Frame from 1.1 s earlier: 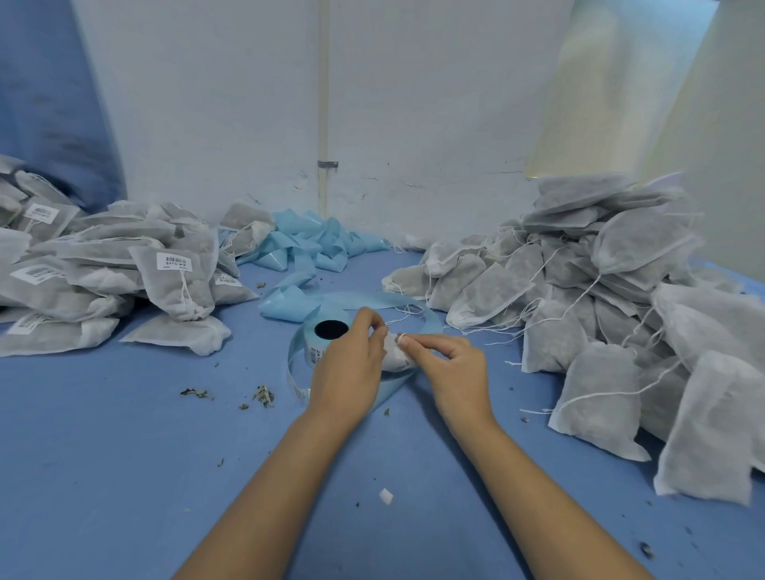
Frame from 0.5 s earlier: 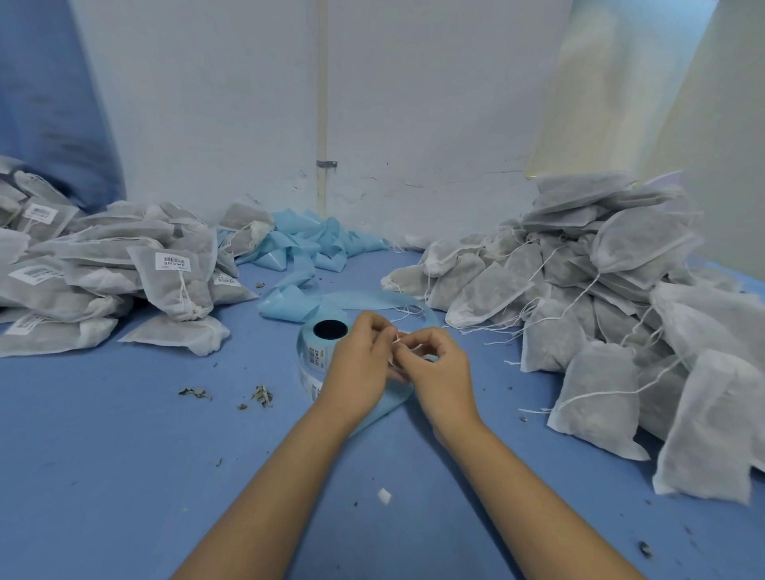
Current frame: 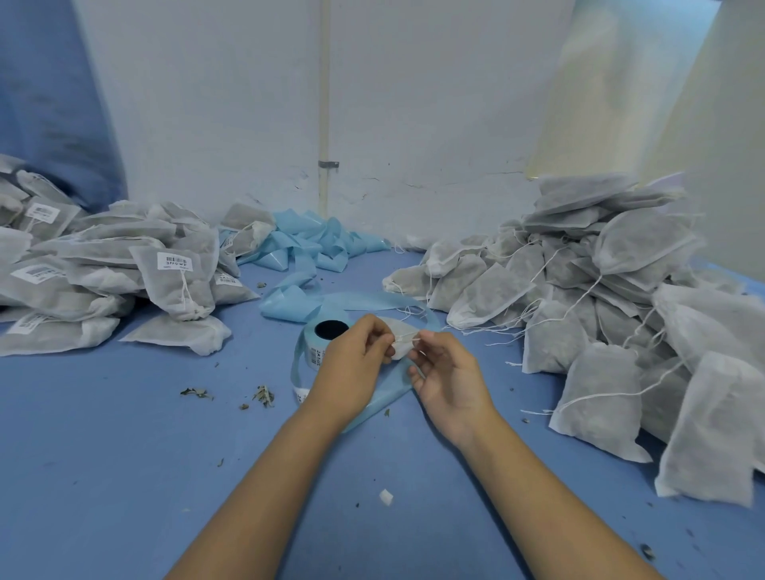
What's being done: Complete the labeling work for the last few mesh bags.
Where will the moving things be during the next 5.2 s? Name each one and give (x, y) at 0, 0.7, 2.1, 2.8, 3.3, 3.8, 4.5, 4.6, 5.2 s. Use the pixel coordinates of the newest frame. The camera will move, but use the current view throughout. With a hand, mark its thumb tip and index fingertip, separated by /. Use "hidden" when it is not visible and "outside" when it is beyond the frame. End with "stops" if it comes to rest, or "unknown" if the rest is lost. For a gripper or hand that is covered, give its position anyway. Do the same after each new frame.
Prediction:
white mesh drawstring bag: (398, 340) (392, 345) (372, 312) (364, 375) stops
left hand: (386, 334)/(390, 341) (375, 351)/(400, 331) (380, 302)/(376, 300) (354, 347)/(361, 352) (349, 369)/(348, 361) (348, 373)/(360, 363) (353, 376)/(368, 359) (353, 378)/(366, 358) (345, 372)/(360, 364)
right hand: (416, 335)/(418, 338) (425, 331)/(420, 334) (394, 330)/(399, 332) (412, 365)/(411, 374) (399, 359)/(398, 341) (392, 360)/(387, 355) (390, 354)/(393, 348) (389, 355)/(398, 343) (395, 353)/(392, 349)

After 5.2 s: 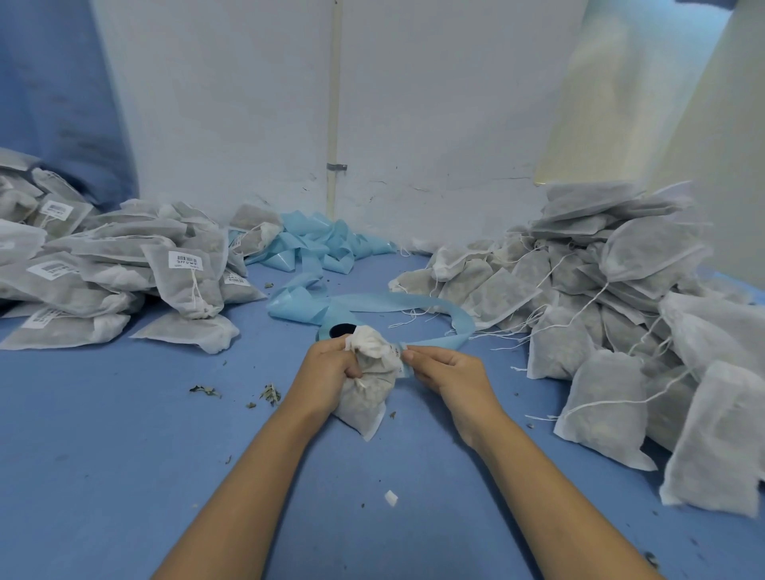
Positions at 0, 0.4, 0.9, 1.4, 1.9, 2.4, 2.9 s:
white mesh drawstring bag: (368, 381) (361, 373) (368, 340) (358, 333) (377, 329) (385, 325) (134, 203)
white barcode label: hidden (432, 339) (399, 324) (371, 346) (383, 350) (390, 345) hidden
left hand: (351, 374)/(367, 365) (346, 367)/(353, 359) (367, 337)/(374, 309) (358, 318)/(362, 305) (383, 318)/(386, 309) (384, 340)/(382, 355) (321, 306)/(304, 277)
right hand: (401, 356)/(398, 351) (442, 336)/(442, 333) (402, 333)/(401, 319) (379, 360)/(375, 344) (389, 342)/(385, 342) (401, 334)/(392, 337) (397, 361)/(389, 358)

